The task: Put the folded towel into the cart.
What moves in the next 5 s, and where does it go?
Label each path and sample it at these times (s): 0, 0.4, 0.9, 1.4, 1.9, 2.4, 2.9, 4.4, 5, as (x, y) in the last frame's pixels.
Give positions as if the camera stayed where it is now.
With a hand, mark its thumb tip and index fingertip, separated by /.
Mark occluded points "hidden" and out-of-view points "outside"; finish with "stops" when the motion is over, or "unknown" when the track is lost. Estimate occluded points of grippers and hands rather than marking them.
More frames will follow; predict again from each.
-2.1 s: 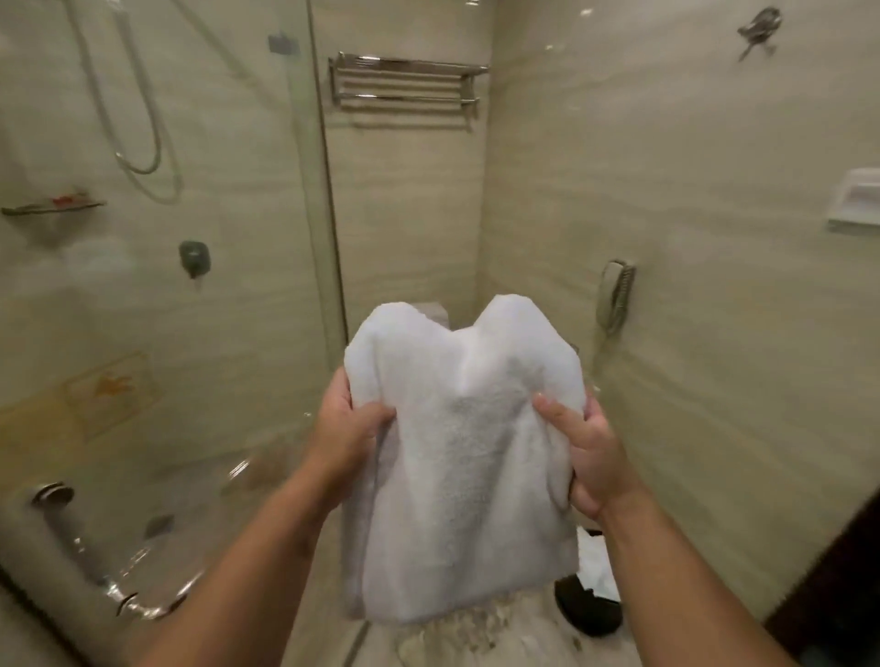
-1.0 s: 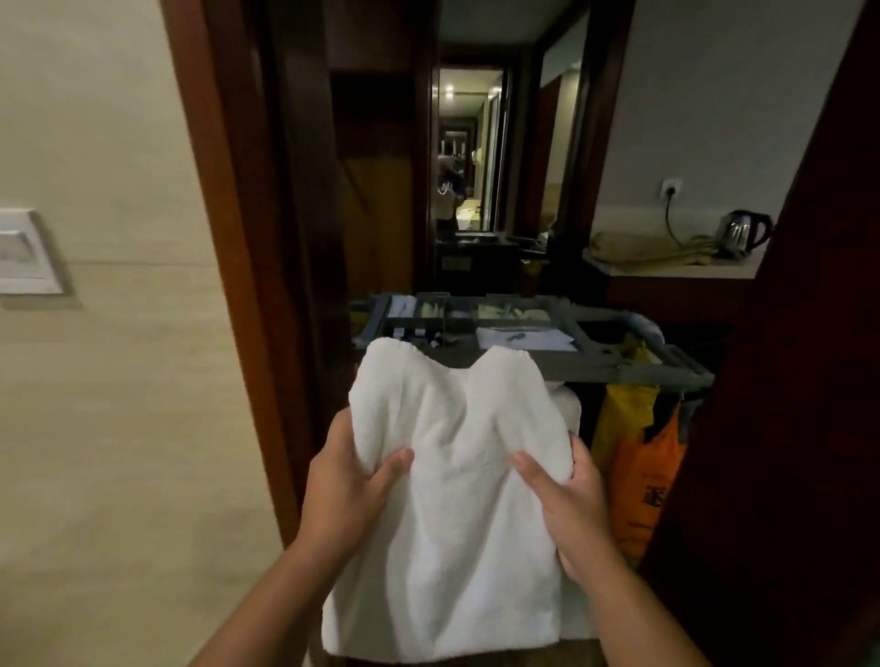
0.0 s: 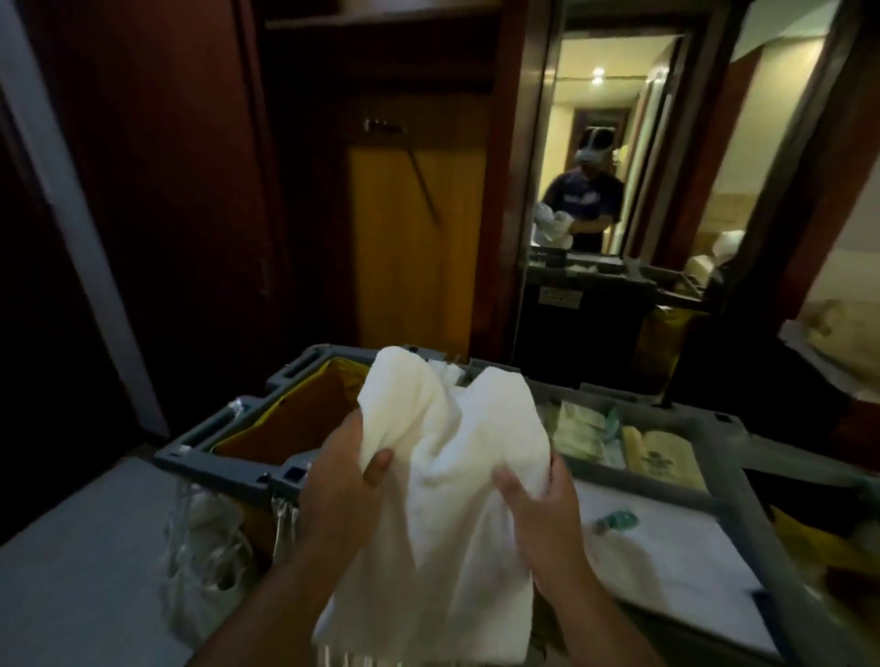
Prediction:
plain white folded towel: (440, 506) (384, 413) (327, 387) (317, 418) (333, 419) hidden hidden hidden hidden
left hand: (388, 449)/(358, 412) (335, 367)/(317, 346) (292, 347)/(287, 332) (301, 374)/(295, 370) (298, 363)/(282, 352) (235, 367)/(202, 344) unknown
right hand: (499, 463)/(540, 443) (425, 378)/(452, 358) (368, 362)/(386, 342) (347, 385)/(365, 365) (346, 364)/(350, 344) (274, 358)/(268, 326) unknown

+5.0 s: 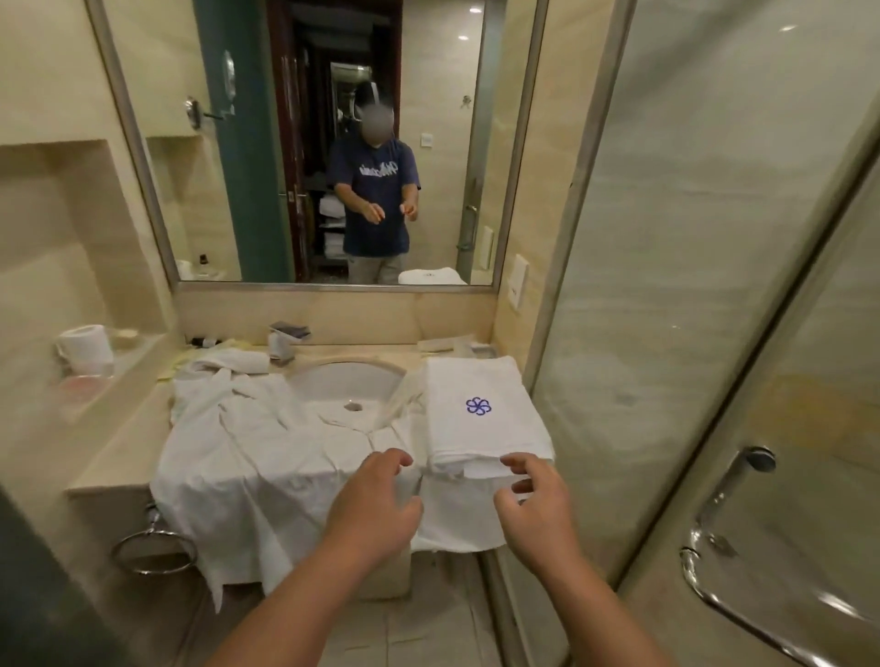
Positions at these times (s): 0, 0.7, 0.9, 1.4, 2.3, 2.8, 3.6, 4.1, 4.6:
white folded towel with blue logo: (481, 410) (477, 407) (476, 410) (476, 403) (536, 363) (709, 430) hidden hidden hidden
left hand: (418, 498)/(411, 459) (455, 396)/(430, 396) (459, 391)/(432, 396) (458, 380)/(456, 394) (505, 332)/(510, 331) (653, 387)/(679, 385) unknown
right hand: (502, 498)/(498, 465) (497, 396)/(522, 386) (490, 391)/(523, 393) (490, 390)/(506, 396) (567, 354)/(595, 350) (768, 450)/(860, 461) unknown

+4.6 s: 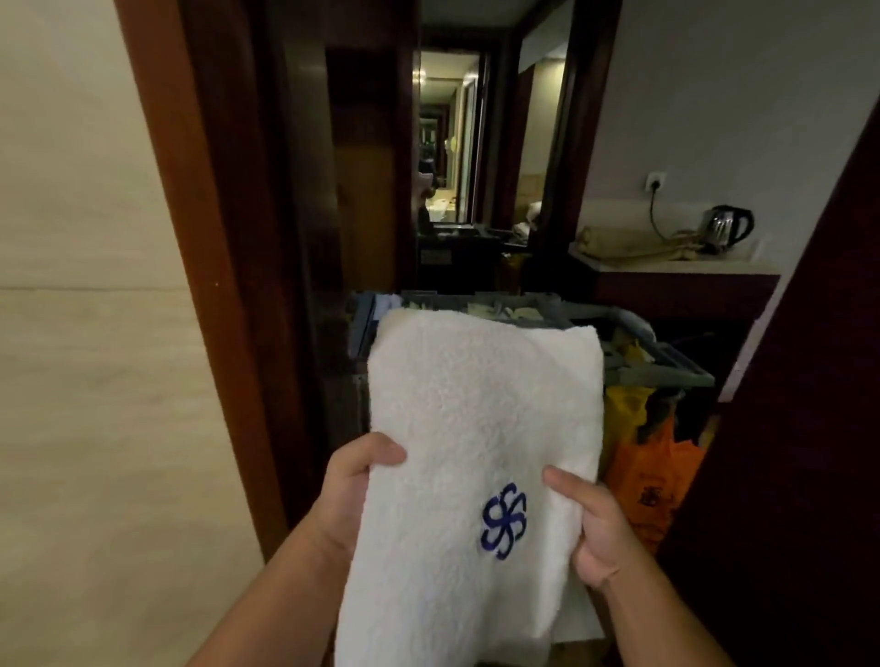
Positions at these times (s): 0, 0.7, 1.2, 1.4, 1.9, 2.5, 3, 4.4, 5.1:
white folded towel with blue logo: (474, 492) (508, 326) (427, 286) (406, 278) (361, 284) (328, 316) (338, 330) hidden hidden
left hand: (415, 475)/(453, 441) (470, 304)/(437, 291) (395, 273)/(377, 261) (373, 267)/(349, 249) (330, 279)/(311, 265) (321, 303)/(307, 307) (311, 304)/(297, 298) (440, 313)/(448, 344) unknown
right hand: (535, 488)/(516, 455) (533, 311)/(529, 304) (436, 286)/(449, 261) (413, 274)/(428, 257) (368, 274)/(380, 254) (341, 305)/(345, 287) (341, 307)/(338, 291) (429, 320)/(426, 325) unknown

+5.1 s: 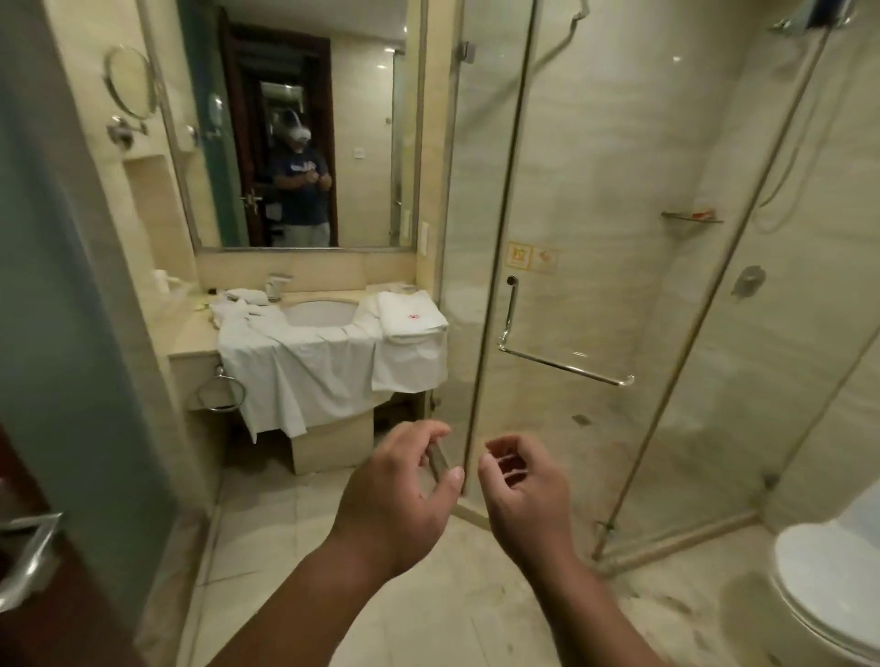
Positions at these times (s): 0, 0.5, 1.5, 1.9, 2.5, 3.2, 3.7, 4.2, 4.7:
white folded towel with red logo: (410, 314) (410, 314) (410, 314) (404, 311) (408, 323) (414, 303) (407, 261) (397, 253) (443, 260)
left hand: (461, 463)/(454, 422) (389, 356)/(380, 336) (388, 295)/(380, 291) (384, 297)/(376, 298) (394, 297)/(387, 308) (400, 280)/(397, 283) (396, 233)/(405, 241) (381, 223)/(389, 226) (419, 218)/(437, 224)
right hand: (481, 452)/(482, 451) (417, 357)/(421, 344) (421, 290)/(422, 285) (417, 296)/(423, 292) (414, 306)/(428, 309) (422, 289)/(428, 288) (422, 245)/(416, 261) (411, 236)/(414, 243) (454, 249)/(466, 243)

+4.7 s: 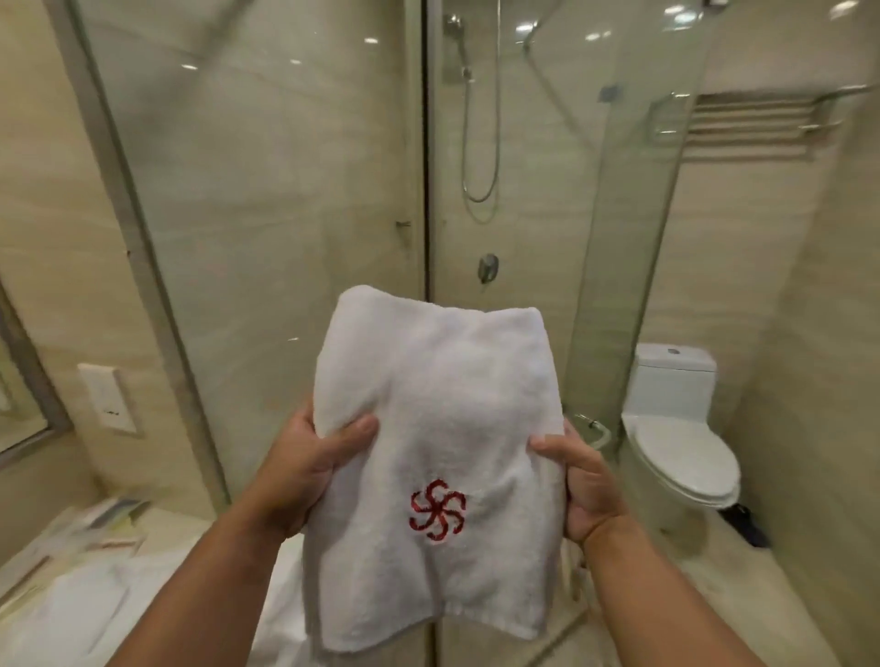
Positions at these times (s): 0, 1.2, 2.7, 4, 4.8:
white folded towel with red logo: (435, 470) outside hidden outside hidden
left hand: (392, 429)/(370, 397) outside unknown
right hand: (530, 449)/(506, 411) outside unknown

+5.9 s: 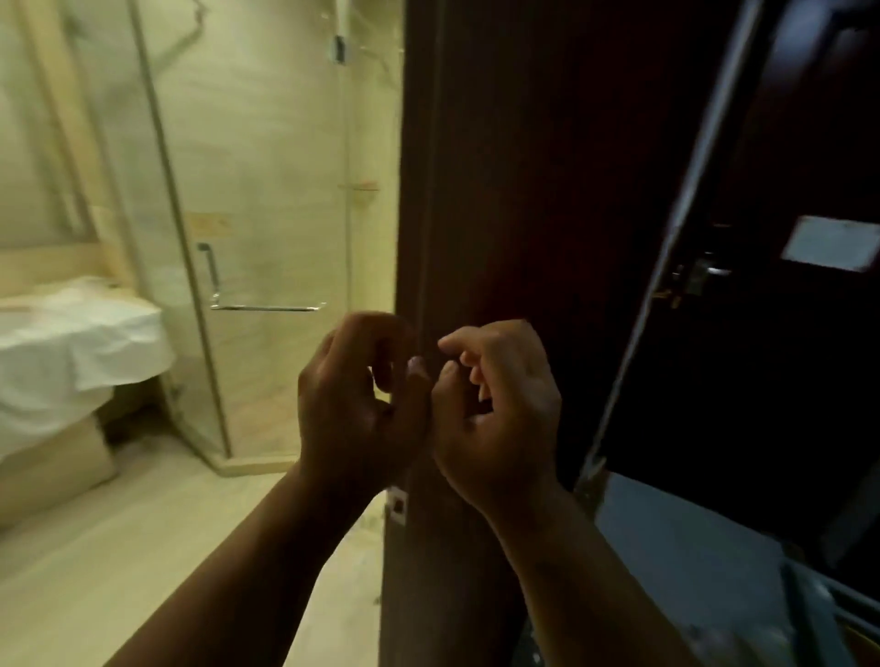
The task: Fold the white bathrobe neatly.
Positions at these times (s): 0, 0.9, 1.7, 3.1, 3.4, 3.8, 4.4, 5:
white bathrobe: (55, 364) (55, 364) (55, 364) outside outside outside outside outside
left hand: (415, 359)/(403, 346) (31, 346)/(5, 316) outside outside outside outside outside outside
right hand: (463, 357)/(458, 345) (74, 328)/(72, 309) outside (27, 312)/(46, 298) (19, 297)/(26, 301) outside outside outside

